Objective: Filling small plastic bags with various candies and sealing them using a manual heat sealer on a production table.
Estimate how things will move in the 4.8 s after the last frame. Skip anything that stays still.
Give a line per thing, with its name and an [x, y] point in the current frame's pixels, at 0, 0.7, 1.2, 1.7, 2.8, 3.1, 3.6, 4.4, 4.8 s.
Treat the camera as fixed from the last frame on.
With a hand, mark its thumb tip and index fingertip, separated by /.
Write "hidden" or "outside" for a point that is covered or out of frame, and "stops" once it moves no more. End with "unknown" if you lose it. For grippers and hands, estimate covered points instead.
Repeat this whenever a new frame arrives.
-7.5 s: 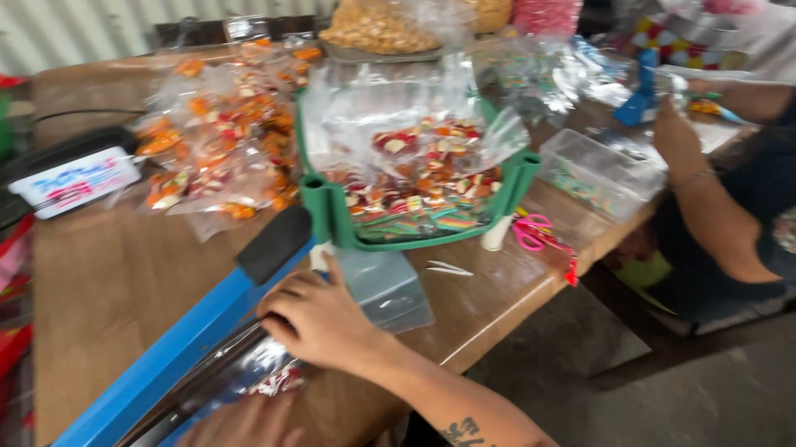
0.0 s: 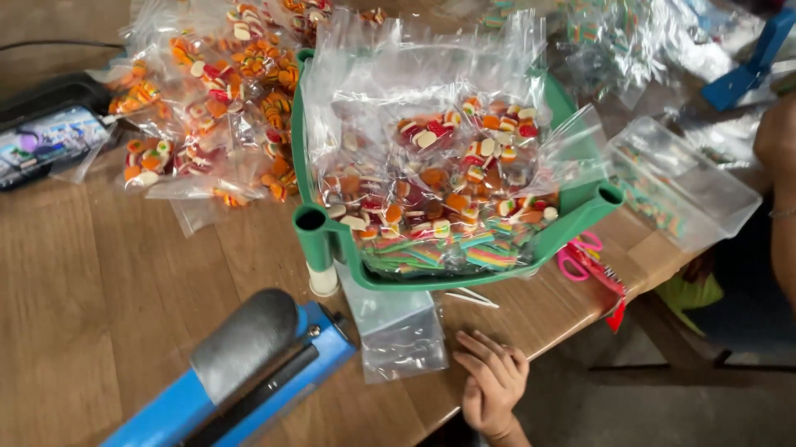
small clear bag of gummies: [557, 161] [557, 161] [586, 178] outside outside outside outside outside [352, 442]
right hand: [474, 377]/[455, 359] [630, 289]/[650, 264] [683, 160]/[680, 169] outside outside outside outside outside [389, 424]/[387, 425]

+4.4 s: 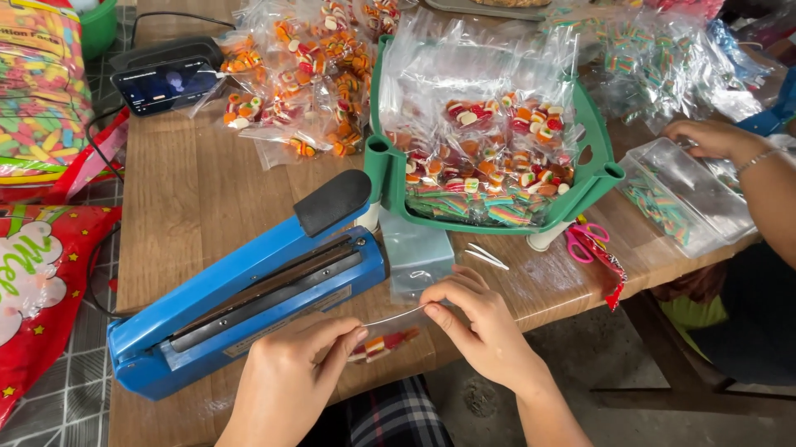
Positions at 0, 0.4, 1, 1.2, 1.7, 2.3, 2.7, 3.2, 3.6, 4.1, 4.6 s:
small clear bag of gummies: [386, 329] [377, 318] [363, 317] [363, 318] [297, 310] [286, 308] [280, 310] [279, 311] [282, 307] [285, 309] [289, 311]
left hand: [356, 336]/[360, 328] [350, 317]/[350, 326] [349, 315]/[350, 323] [349, 314]/[346, 327] [190, 237]/[198, 224] [256, 277]/[270, 267] [237, 281]/[255, 275] [238, 281]/[255, 272] [239, 283]/[258, 269] [237, 283]/[259, 262] [240, 271]/[256, 265]
right hand: [429, 304]/[422, 311] [410, 295]/[407, 301] [370, 306]/[376, 309] [369, 304]/[378, 310] [293, 284]/[298, 288] [280, 260]/[303, 263] [294, 251]/[329, 267] [290, 252]/[326, 267] [292, 249]/[327, 267] [294, 248]/[322, 251] [376, 196]/[349, 198]

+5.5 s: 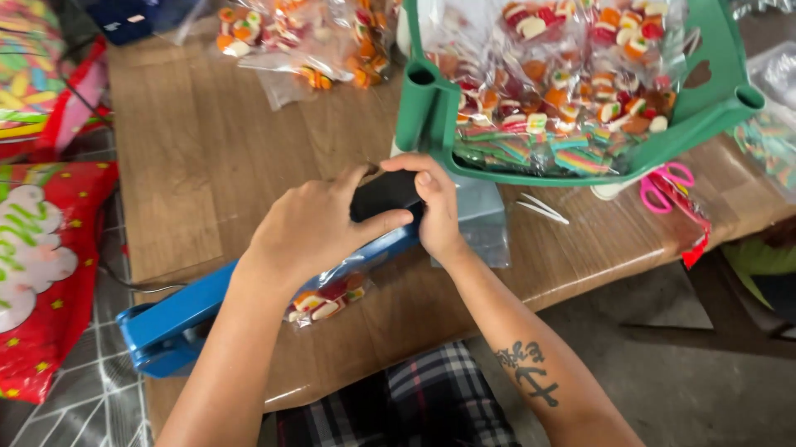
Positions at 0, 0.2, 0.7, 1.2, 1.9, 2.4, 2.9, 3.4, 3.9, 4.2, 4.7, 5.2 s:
left hand: [408, 220]/[365, 179] [407, 221]/[367, 190] [402, 217]/[366, 182] [404, 216]/[367, 182] [403, 218]/[368, 184] [358, 362]/[370, 336] [283, 347]/[282, 340] [282, 349]/[281, 345] [281, 351]/[279, 345] [280, 353]/[278, 364] [284, 347]/[284, 344] [284, 349]/[282, 349]
right hand: [422, 170]/[384, 163] [423, 173]/[385, 165] [425, 171]/[386, 167] [427, 169]/[388, 165] [426, 173]/[389, 168] [425, 168]/[390, 163] [425, 169]/[390, 164] [419, 161]/[386, 159] [318, 287]/[322, 242] [218, 352]/[226, 296] [333, 265]/[342, 215] [244, 358]/[257, 279]

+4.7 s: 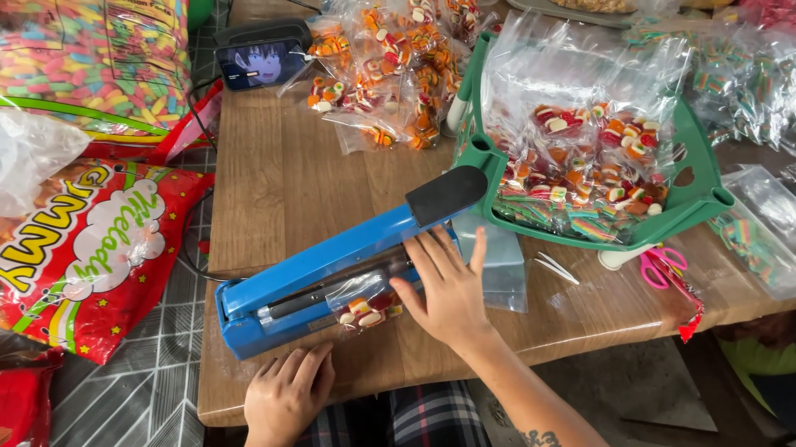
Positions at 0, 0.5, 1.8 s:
right hand: [393, 277]/[404, 239] [312, 340]/[329, 279] [404, 282]/[399, 292]

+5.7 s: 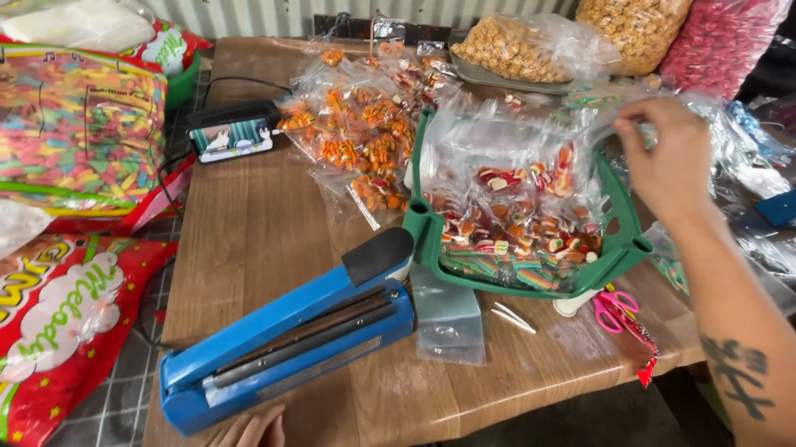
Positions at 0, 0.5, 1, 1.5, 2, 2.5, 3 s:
small clear bag of gummies: [578, 149] [406, 446] [385, 441] [370, 439] [350, 399] [324, 391] [311, 391]
left hand: [272, 409]/[283, 410] outside/[383, 375] outside/[363, 424] outside/[354, 439] outside [296, 423]/[291, 401] [280, 393]/[284, 386]
right hand: [617, 123]/[618, 118] [421, 408]/[435, 391] [425, 417]/[395, 390] [438, 404]/[413, 399] [407, 396]/[436, 368] [361, 402]/[351, 382] [323, 376]/[324, 368]

